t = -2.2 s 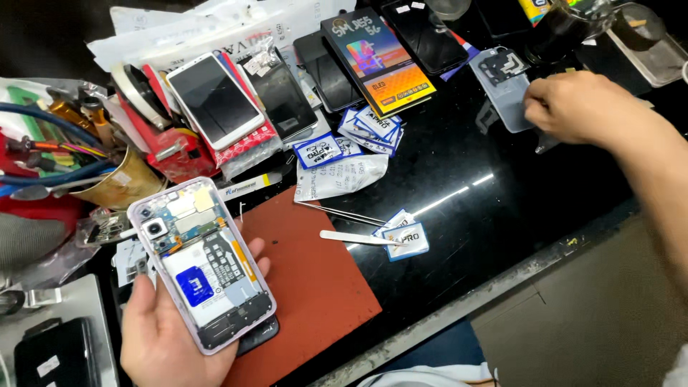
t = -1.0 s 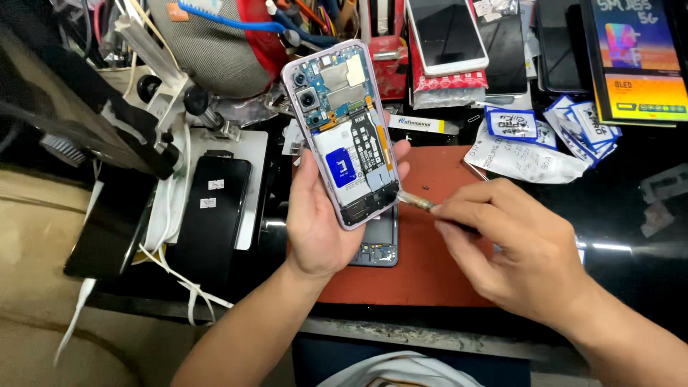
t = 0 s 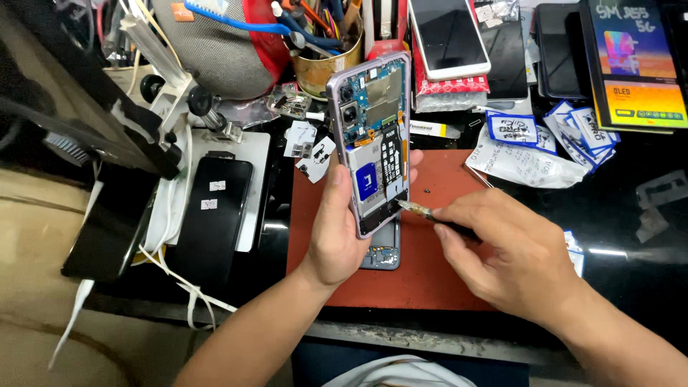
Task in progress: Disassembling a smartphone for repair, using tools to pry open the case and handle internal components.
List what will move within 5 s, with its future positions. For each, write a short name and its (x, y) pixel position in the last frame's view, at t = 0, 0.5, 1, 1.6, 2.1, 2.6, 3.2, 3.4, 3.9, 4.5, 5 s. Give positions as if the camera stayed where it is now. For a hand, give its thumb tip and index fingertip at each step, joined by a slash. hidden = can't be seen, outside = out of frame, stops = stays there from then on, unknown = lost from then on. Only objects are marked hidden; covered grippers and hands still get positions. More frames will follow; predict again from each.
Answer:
opened lavender smartphone with exposed internals: (371, 144) (395, 150) (384, 148) (381, 149) (380, 149) (371, 148) (374, 149) (383, 150) (382, 149) (376, 146) (373, 147)
precision screwdriver with dark handle: (441, 219) (437, 218) (437, 220) (437, 223) (442, 225) (442, 228) (432, 233) (428, 233) stops
left hand: (342, 171)/(377, 131) (364, 182)/(394, 137) (354, 174)/(387, 137) (351, 173)/(383, 135) (349, 173)/(384, 137) (340, 168)/(377, 134) (343, 169)/(380, 134) (351, 175)/(384, 137) (351, 176)/(382, 136) (345, 173)/(376, 132) (342, 170)/(375, 132)
right hand: (443, 226)/(436, 216) (435, 229)/(430, 207) (444, 225)/(441, 181) (438, 231)/(434, 198) (437, 230)/(436, 199) (438, 233)/(437, 218) (427, 240)/(427, 226) (419, 246)/(427, 216) (431, 239)/(426, 208) (430, 239)/(427, 206) (424, 244)/(423, 215)

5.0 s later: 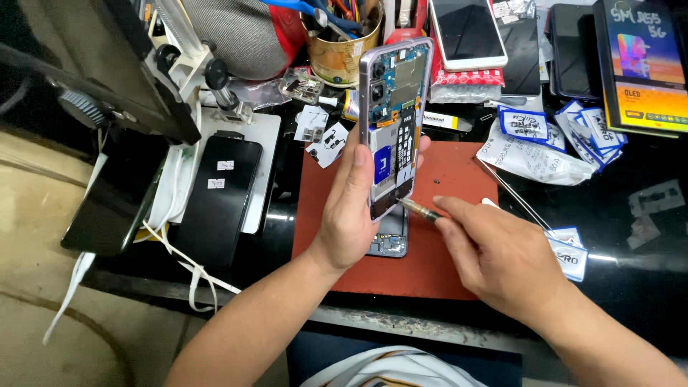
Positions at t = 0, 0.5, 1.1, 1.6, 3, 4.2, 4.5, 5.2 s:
opened lavender smartphone with exposed internals: (393, 129) (392, 128) (394, 130) (409, 134) (403, 134) (386, 129) (387, 132) (378, 126)
left hand: (362, 150)/(394, 115) (362, 150)/(394, 115) (361, 151)/(396, 113) (373, 161)/(408, 122) (374, 160)/(401, 117) (351, 147)/(392, 111) (345, 140)/(411, 120) (344, 149)/(381, 107)

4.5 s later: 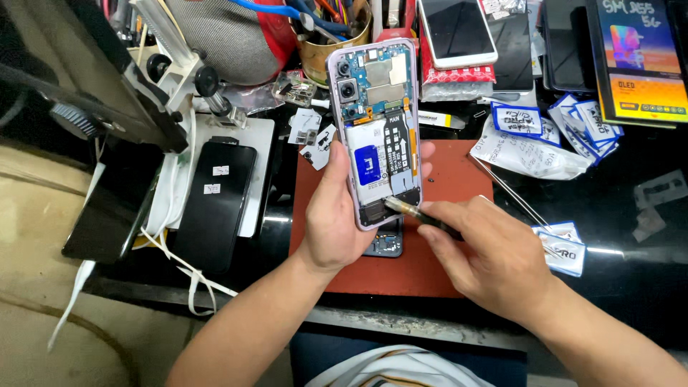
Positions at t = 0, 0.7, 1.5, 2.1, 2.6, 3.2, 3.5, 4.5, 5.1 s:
opened lavender smartphone with exposed internals: (377, 133) (367, 128) (392, 133) (379, 132) (378, 133) (364, 129) (363, 129) (377, 131) (365, 131)
precision screwdriver with dark handle: (424, 217) (424, 225) (414, 228) (420, 229) (425, 230) (426, 233) (423, 231) (420, 229) (416, 230)
left hand: (335, 143)/(402, 120) (333, 152)/(371, 109) (361, 167)/(385, 119) (350, 159)/(381, 118) (347, 157)/(379, 117) (327, 148)/(373, 111) (328, 150)/(368, 110) (348, 161)/(379, 116) (330, 151)/(365, 108)
right hand: (428, 232)/(428, 208) (424, 237)/(425, 208) (419, 240)/(415, 222) (422, 242)/(421, 211) (420, 242)/(422, 208) (419, 241)/(421, 222) (417, 242)/(421, 223) (419, 239)/(420, 212) (419, 242)/(417, 218)

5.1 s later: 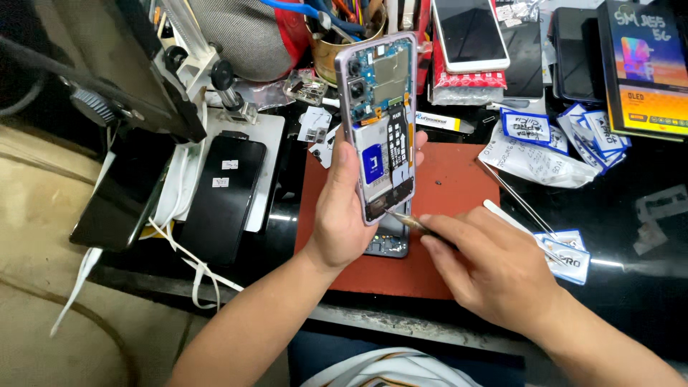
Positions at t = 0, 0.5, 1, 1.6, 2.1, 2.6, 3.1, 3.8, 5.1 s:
opened lavender smartphone with exposed internals: (380, 129) (369, 129) (364, 127) (380, 130) (403, 138) (395, 136) (400, 136) (396, 134) (375, 130)
precision screwdriver with dark handle: (426, 229) (421, 229) (457, 209) (459, 208) (457, 212) (457, 210) (454, 211) (454, 210) (460, 205)
left hand: (345, 148)/(380, 107) (327, 139)/(390, 107) (321, 138)/(386, 105) (342, 155)/(387, 114) (367, 162)/(405, 123) (360, 158)/(398, 120) (360, 158)/(400, 119) (359, 157)/(397, 119) (335, 145)/(384, 109)
right hand: (428, 242)/(426, 217) (431, 244)/(427, 217) (465, 217)/(460, 204) (463, 212)/(461, 202) (453, 217)/(452, 202) (451, 219)/(458, 203) (451, 215)/(455, 200) (445, 218)/(455, 194) (461, 212)/(458, 198)

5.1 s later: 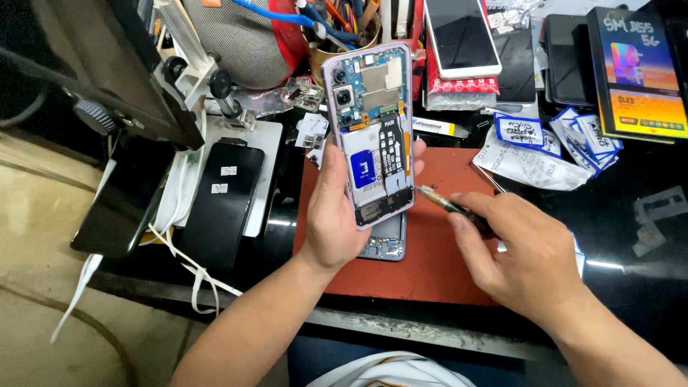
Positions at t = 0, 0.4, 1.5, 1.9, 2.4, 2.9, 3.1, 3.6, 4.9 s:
opened lavender smartphone with exposed internals: (372, 135) (363, 136) (361, 133) (386, 139) (390, 139) (381, 136) stops
precision screwdriver with dark handle: (457, 209) (453, 211) (451, 219) stops
left hand: (333, 151)/(381, 115) (315, 142)/(384, 115) (321, 148)/(378, 109) (352, 166)/(388, 122) (357, 164)/(391, 126) (347, 157)/(381, 120) stops
right hand: (458, 216)/(455, 202) (460, 222)/(455, 202) (455, 225)/(453, 214) (447, 225)/(447, 214) (439, 230)/(444, 204) (444, 225)/(443, 203) (445, 225)/(444, 202) (441, 226)/(447, 194) (443, 222)/(444, 205)

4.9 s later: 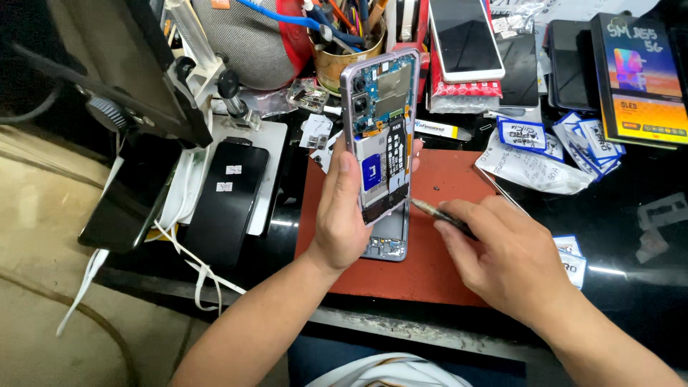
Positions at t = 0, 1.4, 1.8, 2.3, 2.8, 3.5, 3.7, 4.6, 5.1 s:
opened lavender smartphone with exposed internals: (381, 137) (383, 137) (387, 138) (393, 139) (394, 140) (403, 137) (402, 138) (395, 136) (393, 138)
precision screwdriver with dark handle: (449, 219) (420, 242) stops
left hand: (348, 156)/(384, 120) (355, 158)/(380, 117) (359, 162)/(381, 118) (363, 167)/(382, 119) (366, 168)/(385, 119) (372, 172)/(389, 116) (371, 171)/(389, 117) (365, 165)/(381, 113) (363, 164)/(379, 114)
right hand: (446, 224)/(446, 207) (420, 252)/(417, 231) (419, 252)/(418, 234) (416, 253)/(415, 234) (417, 254)/(415, 237) (416, 256)/(412, 232) (418, 261)/(422, 225) (416, 258)/(415, 227) (417, 255)/(415, 226)

